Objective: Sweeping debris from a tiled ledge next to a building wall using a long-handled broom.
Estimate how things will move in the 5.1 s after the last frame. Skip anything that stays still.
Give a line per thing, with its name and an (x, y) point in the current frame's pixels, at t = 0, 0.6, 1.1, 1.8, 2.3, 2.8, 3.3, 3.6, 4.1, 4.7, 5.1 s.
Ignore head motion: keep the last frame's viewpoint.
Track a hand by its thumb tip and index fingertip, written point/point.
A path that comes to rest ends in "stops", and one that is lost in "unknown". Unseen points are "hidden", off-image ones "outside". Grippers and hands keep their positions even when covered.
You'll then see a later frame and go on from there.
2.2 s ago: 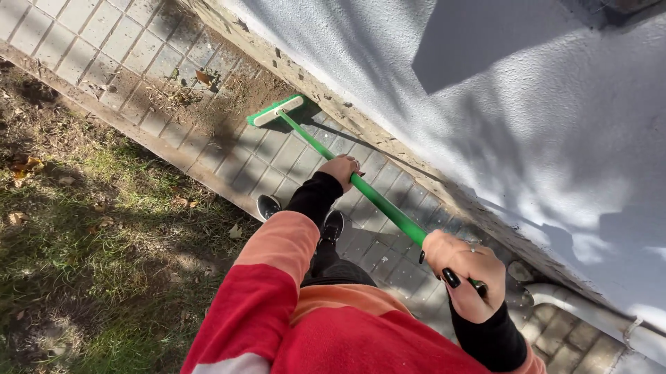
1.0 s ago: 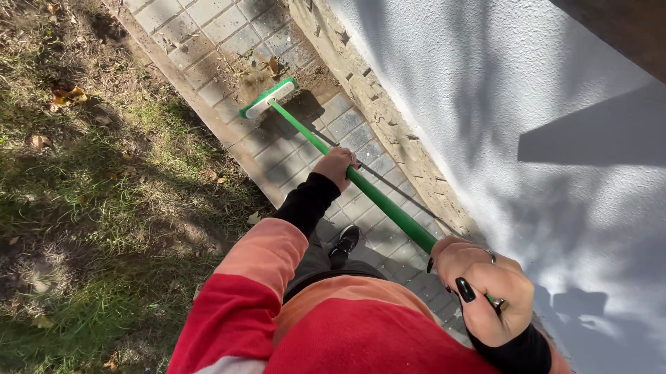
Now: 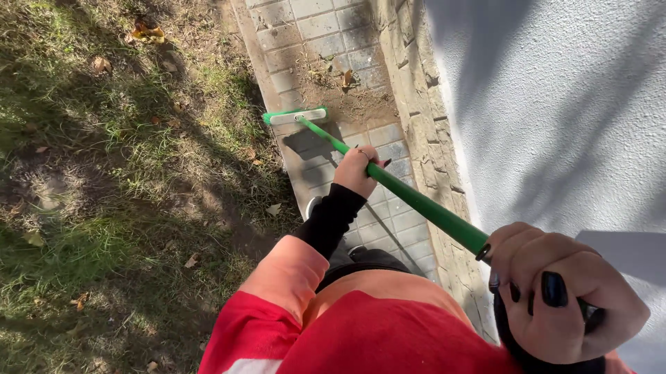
green long-handled broom: (356, 159) (355, 162) (356, 125) (370, 52) (377, 49) (379, 58) (355, 12) outside outside outside outside
pile of dirt and dry leaves: (343, 88) (343, 88) (343, 88) (336, 60) (338, 49) (342, 40) (329, 21) outside outside outside outside
left hand: (385, 165)/(371, 167) (382, 160)/(373, 165) (387, 126)/(377, 136) (394, 70)/(385, 84) (389, 66)/(382, 77) (391, 75)/(384, 87) (379, 42)/(370, 53) (345, 14)/(336, 27) outside outside (350, 23)/(356, 13)
right hand: (552, 275)/(546, 286) (496, 207)/(510, 208) (557, 138)/(552, 143) (558, 16)/(568, 24) outside outside outside outside outside outside outside

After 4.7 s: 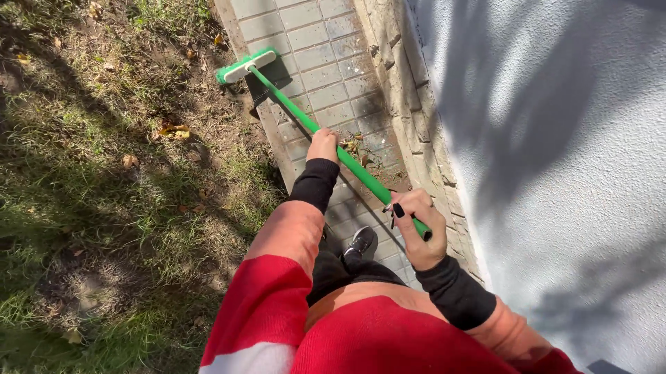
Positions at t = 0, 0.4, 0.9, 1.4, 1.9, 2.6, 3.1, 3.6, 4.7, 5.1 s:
green long-handled broom: (325, 139) (379, 170) (361, 155) (408, 185) (377, 201) (405, 204) (446, 266) (473, 279) (479, 247) (473, 213)
pile of dirt and dry leaves: (361, 156) (361, 156) (361, 156) (368, 155) (365, 151) (365, 151) (365, 151) (365, 151) (365, 151) (381, 142)
left hand: (337, 140)/(338, 140) (391, 184)/(395, 174) (368, 169)/(371, 161) (410, 198)/(415, 191) (373, 212)/(374, 208) (402, 204)/(403, 197) (430, 271)/(445, 260) (462, 289)/(465, 285) (475, 254)/(462, 255) (460, 223)/(459, 219)
right hand: (400, 207)/(400, 213) (493, 253)/(494, 267) (451, 257)/(457, 267) (511, 329)/(520, 327) (504, 307)/(500, 306) (531, 336)/(534, 342) outside (528, 373)/(541, 372) (590, 306)/(587, 325) (634, 312)/(617, 315)

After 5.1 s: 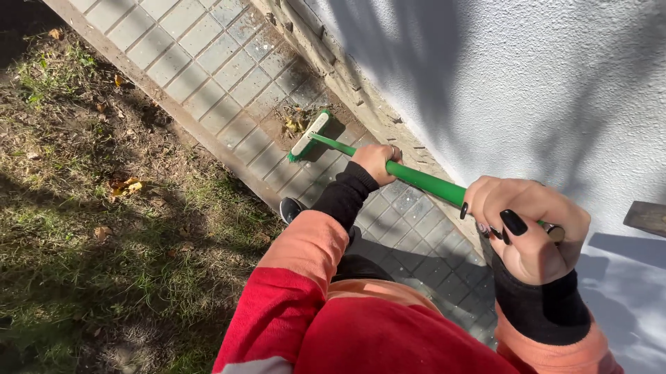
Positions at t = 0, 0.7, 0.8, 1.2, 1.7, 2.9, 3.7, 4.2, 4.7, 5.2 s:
green long-handled broom: (379, 162) (393, 195) (407, 210) (392, 200) (341, 175) (370, 201) (365, 206) (325, 186) (276, 178) (291, 188)
pile of dirt and dry leaves: (296, 121) (264, 93) (264, 93) (264, 93) (283, 100) (236, 73) stops
left hand: (397, 169)/(396, 165) (410, 201)/(405, 198) (424, 218)/(424, 214) (409, 203)/(405, 201) (349, 182)/(347, 178) (376, 204)/(375, 199) (379, 208)/(375, 205) (349, 192)/(343, 189) (308, 175)/(302, 177) (323, 190)/(318, 189)
right hand: (514, 220)/(503, 229) (560, 314)/(544, 312) (559, 330)/(545, 331) (524, 278)/(518, 286) (446, 271)/(442, 279) (488, 304)/(488, 307) (488, 313)/(490, 315) (445, 283)/(451, 295) (364, 260)/(362, 265) (371, 277)/(374, 286)

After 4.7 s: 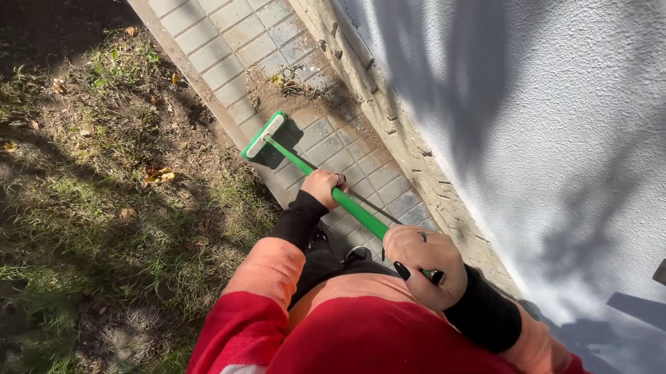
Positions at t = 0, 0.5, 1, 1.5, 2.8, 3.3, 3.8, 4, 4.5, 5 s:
green long-handled broom: (325, 185) (336, 196) (434, 211) (455, 200) (383, 94) (351, 52) (323, 51) (318, 32) (314, 23) (309, 34)
pile of dirt and dry leaves: (282, 87) (282, 87) (282, 87) (282, 87) (282, 87) outside outside outside outside outside
left hand: (344, 189)/(338, 189) (356, 205)/(351, 203) (445, 228)/(445, 223) (454, 224)/(457, 217) (394, 132)/(394, 125) (361, 86)/(361, 83) (350, 69)/(349, 63) (342, 66)/(340, 59) (316, 50)/(314, 38) (336, 64)/(322, 71)
right hand: (410, 266)/(407, 270) (416, 281)/(417, 290) (559, 302)/(548, 316) (509, 211)/(498, 202) (401, 51)/(403, 51) outside/(386, 4) (276, 26)/(294, 22) outside (253, 33)/(279, 30) outside

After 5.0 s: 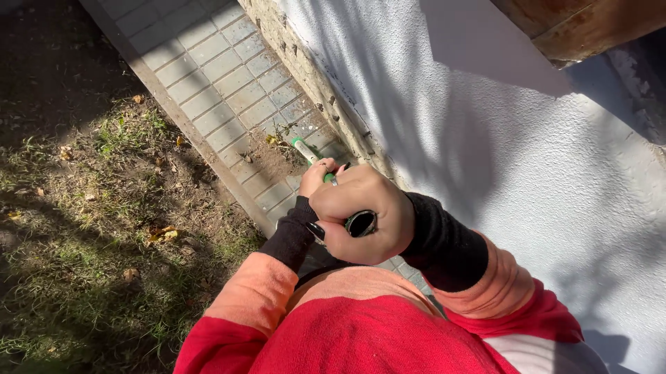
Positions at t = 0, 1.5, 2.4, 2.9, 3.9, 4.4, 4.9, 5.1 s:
green long-handled broom: (327, 176) (381, 190) (385, 204) (389, 200) (410, 230) (425, 237) (422, 246) (424, 248)
pile of dirt and dry leaves: (274, 149) (298, 142) (293, 143) (300, 148) (300, 148) (300, 148) (300, 148) (313, 154)
left hand: (344, 168)/(331, 174) (395, 194)/(384, 200) (394, 226)/(391, 222) (398, 216)/(394, 213) (411, 248)/(410, 242) (428, 258)/(424, 252) (420, 263)/(421, 257) (424, 267)/(425, 258)
right hand: (335, 224)/(350, 227) (448, 248)/(461, 258) (441, 276)/(459, 287) (450, 285)/(463, 289) (482, 313)/(498, 323) (516, 349)/(528, 355) (495, 343)/(511, 351) (512, 341)/(520, 347)

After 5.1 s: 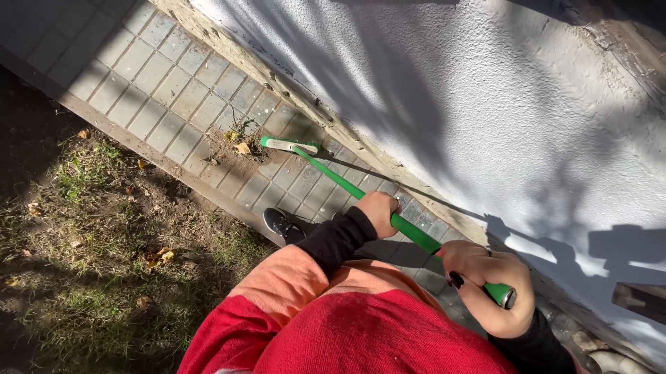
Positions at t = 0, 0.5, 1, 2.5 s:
green long-handled broom: (379, 210) (372, 196) (380, 207) (263, 152)
pile of dirt and dry leaves: (238, 145) (227, 144) (213, 143) (80, 137)
left hand: (394, 224)/(394, 216) (392, 214)/(389, 207) (406, 223)/(403, 215) (309, 144)/(306, 141)
right hand: (464, 289)/(471, 293) (439, 280)/(455, 287) (498, 275)/(498, 291) (182, 140)/(202, 144)

